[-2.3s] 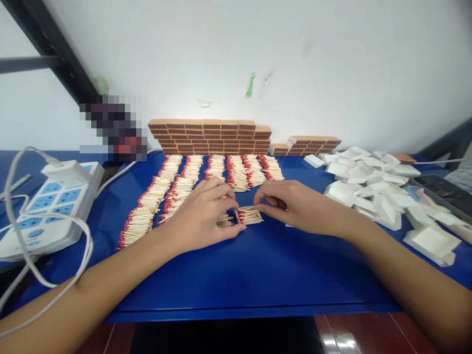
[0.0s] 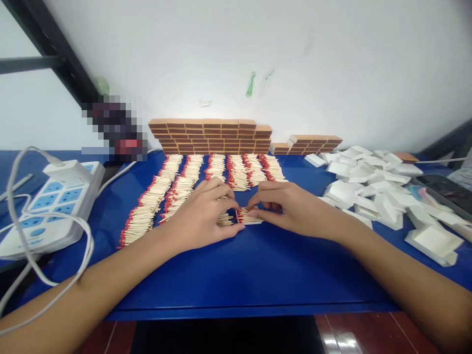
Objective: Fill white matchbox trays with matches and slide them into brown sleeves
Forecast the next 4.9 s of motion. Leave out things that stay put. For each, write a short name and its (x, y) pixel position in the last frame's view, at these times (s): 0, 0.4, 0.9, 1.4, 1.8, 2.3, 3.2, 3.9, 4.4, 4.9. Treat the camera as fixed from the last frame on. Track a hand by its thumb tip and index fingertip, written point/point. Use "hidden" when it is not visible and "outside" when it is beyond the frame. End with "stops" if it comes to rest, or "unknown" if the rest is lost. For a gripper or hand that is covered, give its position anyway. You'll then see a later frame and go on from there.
right hand: (253, 213)/(247, 213) (254, 210)/(251, 212) (251, 211)/(244, 212) (250, 220)/(234, 228) (252, 213)/(242, 218) (261, 216)/(268, 219) (265, 197)/(263, 197) (330, 142)/(331, 150) (287, 143)/(285, 136) (276, 141)/(276, 137)

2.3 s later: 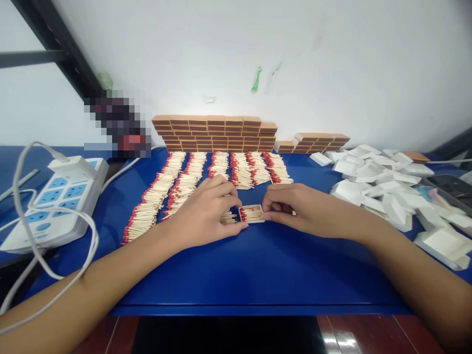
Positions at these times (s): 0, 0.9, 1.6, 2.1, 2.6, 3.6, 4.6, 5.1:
white matchbox tray: (252, 213) (252, 213) (254, 217) (253, 218) (251, 218) (235, 174) (243, 188) (241, 181)
brown matchbox sleeve: (285, 144) (285, 144) (285, 144) (285, 144) (283, 139) (258, 194) (267, 182) (266, 181)
left hand: (247, 224)/(242, 212) (248, 222)/(244, 211) (247, 225)/(246, 214) (243, 227)/(242, 216) (245, 229)/(241, 217) (226, 183)/(222, 179) (235, 195)/(233, 186) (239, 187)/(232, 176)
right hand: (265, 214)/(272, 218) (270, 195)/(268, 195) (338, 139)/(338, 148) (292, 140)/(290, 133) (281, 138)/(281, 134) (266, 203)/(269, 200) (268, 193)/(265, 177) (268, 194)/(266, 176)

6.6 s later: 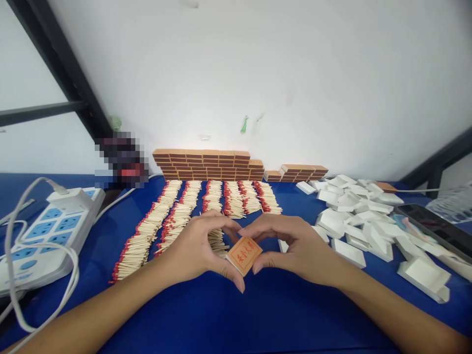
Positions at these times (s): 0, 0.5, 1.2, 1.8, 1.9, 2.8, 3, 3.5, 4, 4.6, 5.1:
brown matchbox sleeve: (244, 255) (245, 251) (289, 168) (271, 171) (271, 171) (276, 170) stops
white matchbox tray: hidden hidden hidden hidden hidden (305, 186) (305, 186) (303, 186) (269, 212) (246, 236) (242, 238)
left hand: (249, 293)/(243, 241) (250, 279)/(252, 240) (243, 226)/(238, 231) (235, 223)/(231, 237) (235, 223)/(231, 237) (230, 222)/(227, 231) (230, 225)/(229, 228) (229, 226)/(228, 227) (236, 236)/(235, 230) (242, 256)/(244, 244) (236, 244)/(242, 234)
right hand: (254, 276)/(244, 240) (246, 272)/(239, 241) (283, 173)/(284, 164) (269, 175)/(266, 172) (269, 175)/(265, 175) (284, 167)/(286, 169) (305, 174)/(311, 177) (298, 189)/(304, 186) (268, 210)/(266, 204) (278, 220)/(282, 218) (280, 217)/(283, 216)

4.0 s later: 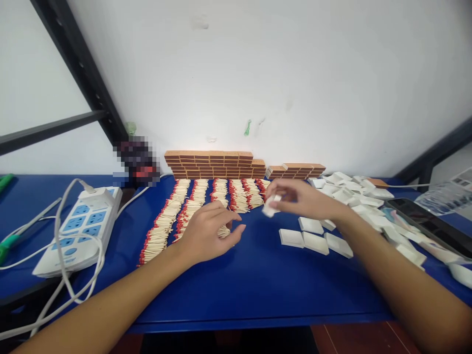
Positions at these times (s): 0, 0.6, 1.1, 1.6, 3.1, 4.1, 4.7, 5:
white matchbox tray: (271, 206) (251, 228) stops
small bunch of red-tipped matches: hidden (275, 210) (276, 209) (251, 223) (248, 232) stops
left hand: (243, 226)/(242, 222) (248, 244)/(249, 234) (242, 235)/(247, 226) (242, 233)/(250, 208) (243, 233)/(253, 211) (239, 231)/(248, 208) stops
right hand: (270, 204)/(268, 200) (279, 214)/(282, 212) (281, 211)/(283, 210) (258, 229)/(261, 229) (252, 235)/(258, 233) (262, 209)/(270, 211) (278, 220)/(285, 219) (278, 220)/(280, 217)

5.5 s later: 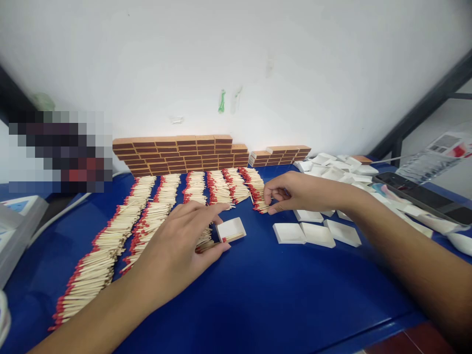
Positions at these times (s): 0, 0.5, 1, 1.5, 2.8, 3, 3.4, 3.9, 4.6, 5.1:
small bunch of red-tipped matches: hidden hidden (268, 210) (269, 210) (266, 212) (265, 213) (264, 214) (245, 223) (235, 240) (235, 238)
left hand: (223, 239)/(231, 206) (223, 239)/(231, 207) (222, 239)/(232, 208) (223, 239)/(231, 208) (224, 240)/(232, 209) (223, 239)/(232, 208) (223, 239)/(231, 208) (226, 239)/(236, 208) (228, 246)/(240, 212) (226, 244)/(236, 210)
right hand: (267, 213)/(271, 209) (269, 213)/(271, 211) (279, 206)/(281, 208) (276, 208)/(280, 212) (269, 214)/(270, 214) (269, 214)/(272, 215) (268, 216)/(273, 216) (252, 225)/(256, 226) (243, 239)/(246, 241) (244, 237)/(244, 243)

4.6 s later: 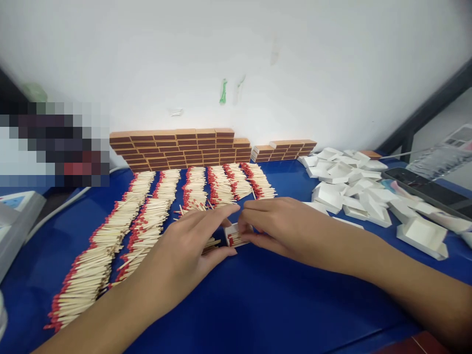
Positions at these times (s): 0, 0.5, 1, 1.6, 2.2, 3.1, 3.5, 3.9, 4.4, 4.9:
small bunch of red-tipped matches: hidden hidden hidden hidden hidden (266, 204) (263, 204) (263, 205) (256, 204) (233, 224)
left hand: (230, 243)/(243, 208) (228, 242)/(239, 206) (226, 241)/(239, 210) (223, 242)/(239, 208) (224, 241)/(241, 205) (224, 242)/(237, 207) (224, 243)/(237, 208) (224, 241)/(237, 207) (221, 237)/(232, 205) (224, 234)/(235, 203)
right hand: (245, 237)/(249, 238) (247, 235)/(247, 240) (245, 239)/(235, 246) (249, 240)/(232, 247) (251, 230)/(239, 240) (277, 204)/(280, 208) (273, 204)/(278, 209) (271, 203)/(273, 207) (260, 206)/(266, 209) (246, 220)/(246, 225)

